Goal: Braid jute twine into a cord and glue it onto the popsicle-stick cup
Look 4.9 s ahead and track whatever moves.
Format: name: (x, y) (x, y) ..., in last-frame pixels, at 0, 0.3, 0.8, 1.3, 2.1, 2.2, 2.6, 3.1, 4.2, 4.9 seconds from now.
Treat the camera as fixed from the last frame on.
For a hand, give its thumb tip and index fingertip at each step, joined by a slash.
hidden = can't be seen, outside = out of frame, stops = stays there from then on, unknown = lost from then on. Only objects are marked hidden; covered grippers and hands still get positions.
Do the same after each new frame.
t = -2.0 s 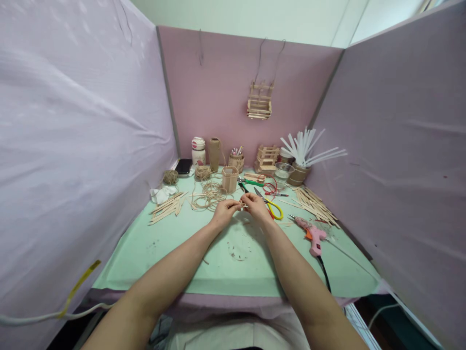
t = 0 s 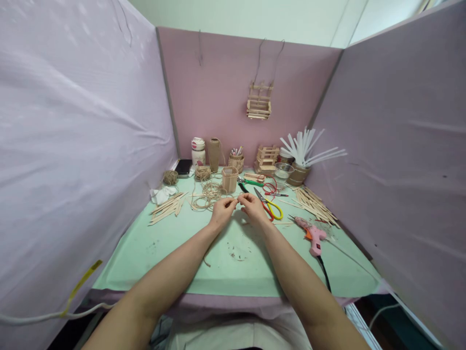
braided jute twine cord: (226, 220) (227, 217) (223, 226) (222, 228) (221, 228) (221, 228) (221, 229) (221, 231) (237, 209) (224, 230)
left hand: (237, 200)/(239, 206) (236, 201)/(236, 206) (237, 201)/(237, 201) (236, 199)/(235, 200) (234, 198)/(233, 198) (234, 198)/(233, 198) (235, 199)/(234, 198) (235, 201)/(235, 202) (243, 206)/(242, 209) (239, 200)/(239, 203)
right hand: (238, 196)/(240, 199) (238, 197)/(244, 196) (238, 199)/(242, 197) (240, 198)/(239, 198) (239, 197)/(237, 198) (240, 197)/(237, 197) (237, 198)/(235, 200) (237, 201)/(236, 202) (248, 192)/(249, 197) (243, 193)/(243, 198)

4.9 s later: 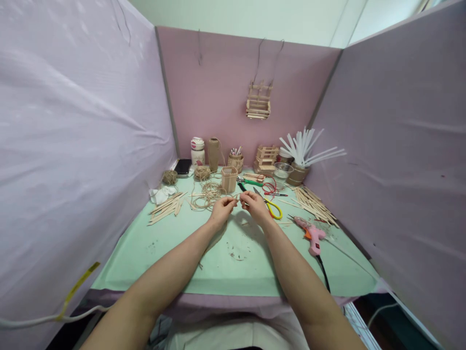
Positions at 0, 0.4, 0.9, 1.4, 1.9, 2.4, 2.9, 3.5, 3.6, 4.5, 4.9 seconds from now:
braided jute twine cord: (223, 229) (225, 219) (233, 212) (226, 215) (227, 215) (228, 215) (227, 216) (223, 230) stops
right hand: (242, 193)/(242, 198) (239, 196)/(237, 200) (248, 192)/(249, 198) (241, 201)/(236, 197) (237, 198)/(238, 199) stops

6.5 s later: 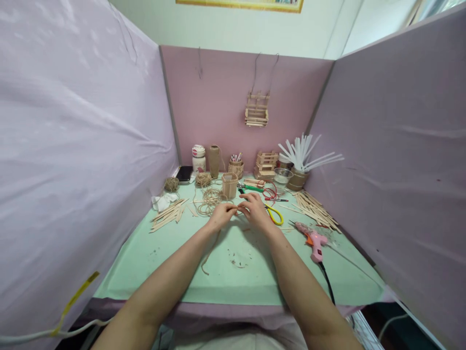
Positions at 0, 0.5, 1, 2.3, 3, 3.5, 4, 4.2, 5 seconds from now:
braided jute twine cord: (218, 234) (230, 195) (227, 168) (229, 185) (230, 189) (230, 193) (230, 193) (230, 193) (229, 182)
left hand: (237, 209)/(240, 213) (219, 194)/(218, 197) (213, 164)/(213, 165) (221, 191)/(224, 190) (223, 191)/(224, 192) (227, 193)/(228, 197) (227, 194)/(230, 196) (227, 194)/(231, 195) (217, 179)/(220, 178)
right hand: (239, 207)/(237, 209) (253, 195)/(250, 196) (259, 180)/(256, 181) (240, 192)/(238, 193) (238, 192)/(236, 194) (235, 194)/(232, 194) (232, 193)/(231, 196) (232, 193)/(230, 196) (243, 183)/(239, 184)

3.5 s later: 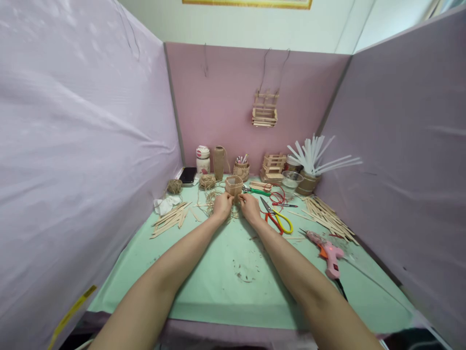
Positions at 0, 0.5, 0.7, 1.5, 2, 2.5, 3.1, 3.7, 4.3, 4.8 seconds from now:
braided jute twine cord: (235, 197) (235, 197) (235, 197) (234, 185) (236, 175) (222, 195) (233, 215) (234, 213) (235, 211) (236, 209)
left hand: (233, 197)/(233, 201) (232, 198)/(236, 200) (232, 198)/(236, 199) (222, 183)/(225, 181) (225, 168)/(228, 167) (203, 184)/(203, 200) (242, 215)/(240, 215) (240, 214)/(240, 214) (237, 210)/(235, 208) (236, 209)/(233, 207)
right hand: (240, 198)/(237, 198) (237, 197)/(236, 200) (237, 197)/(236, 200) (249, 186)/(245, 187) (248, 179)/(245, 177) (243, 192)/(240, 192) (243, 211)/(244, 206) (242, 212)/(241, 210) (244, 211)/(246, 215) (247, 213)/(249, 217)

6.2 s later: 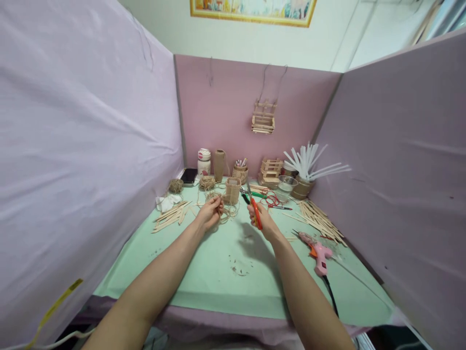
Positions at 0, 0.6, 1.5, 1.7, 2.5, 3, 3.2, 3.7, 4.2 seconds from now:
braided jute twine cord: (218, 203) (213, 201) (219, 204) (219, 205) (223, 209) (230, 215) (230, 216) (233, 216) (235, 215)
scissors with red and yellow handles: (255, 207) (239, 220) (240, 220) (242, 219) (265, 215) (272, 220) stops
left hand: (223, 198)/(220, 199) (217, 195)/(215, 196) (223, 199)/(222, 201) (223, 199)/(221, 201) (232, 206)/(230, 208) (238, 214)/(236, 215) (240, 214)/(238, 217) (242, 217)/(241, 220) (244, 216)/(242, 219)
right hand: (247, 207)/(250, 209) (238, 215)/(237, 228) (236, 213)/(237, 228) (238, 211)/(240, 225) (266, 217)/(270, 215) (240, 214)/(239, 213) (242, 212)/(241, 215) (243, 209)/(245, 211) (247, 206)/(248, 210)

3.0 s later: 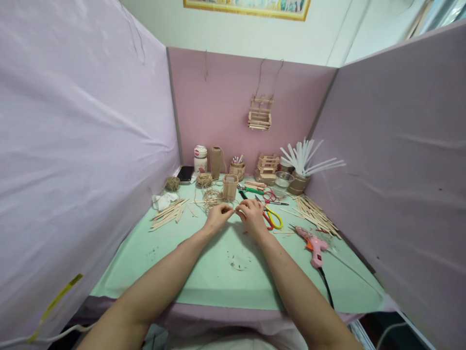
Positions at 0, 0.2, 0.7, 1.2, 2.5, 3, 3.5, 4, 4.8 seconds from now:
braided jute twine cord: (227, 212) (227, 213) (230, 213) (233, 212) (237, 207) (241, 204) (234, 205) (235, 197) (236, 195)
left hand: (235, 211)/(233, 212) (237, 211)/(235, 214) (239, 213)/(238, 217) (242, 212)/(239, 216) (234, 209)/(233, 214) (230, 204)/(229, 208) (228, 205)/(230, 207) (214, 197)/(216, 198) (207, 193)/(208, 196)
right hand: (237, 210)/(236, 210) (239, 209)/(239, 211) (240, 205)/(242, 208) (244, 202)/(246, 206) (254, 199)/(254, 200) (259, 198)/(261, 195) (246, 207)/(241, 208) (262, 200)/(257, 201) (268, 197)/(266, 202)

